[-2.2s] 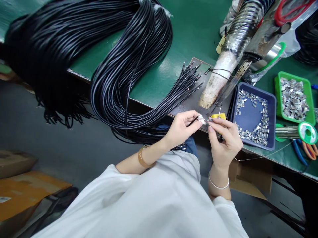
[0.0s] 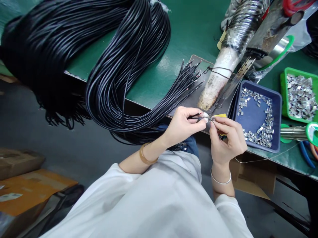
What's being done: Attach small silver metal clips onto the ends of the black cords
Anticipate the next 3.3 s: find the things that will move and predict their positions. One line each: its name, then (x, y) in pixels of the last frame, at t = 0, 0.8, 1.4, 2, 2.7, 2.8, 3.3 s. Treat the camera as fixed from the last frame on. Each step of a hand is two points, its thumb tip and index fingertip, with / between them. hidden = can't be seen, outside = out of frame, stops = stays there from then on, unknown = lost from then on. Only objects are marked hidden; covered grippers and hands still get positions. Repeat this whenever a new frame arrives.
black cord: (196, 118) (196, 119) (195, 120) (195, 119) (196, 121) (194, 124) (195, 126)
small silver metal clip: (210, 119) (209, 120) (209, 121) (209, 119) (210, 120) (214, 125) (211, 124)
left hand: (208, 122)/(207, 123) (207, 123)/(207, 125) (206, 123)/(207, 125) (206, 121)/(205, 124) (206, 123)/(208, 125) (205, 126)/(203, 130) (206, 129)/(204, 131)
right hand: (212, 124)/(213, 123) (211, 124)/(212, 124) (209, 127)/(211, 127) (210, 124)/(211, 124) (214, 126)/(216, 126) (223, 129)/(225, 128) (208, 130)/(209, 129)

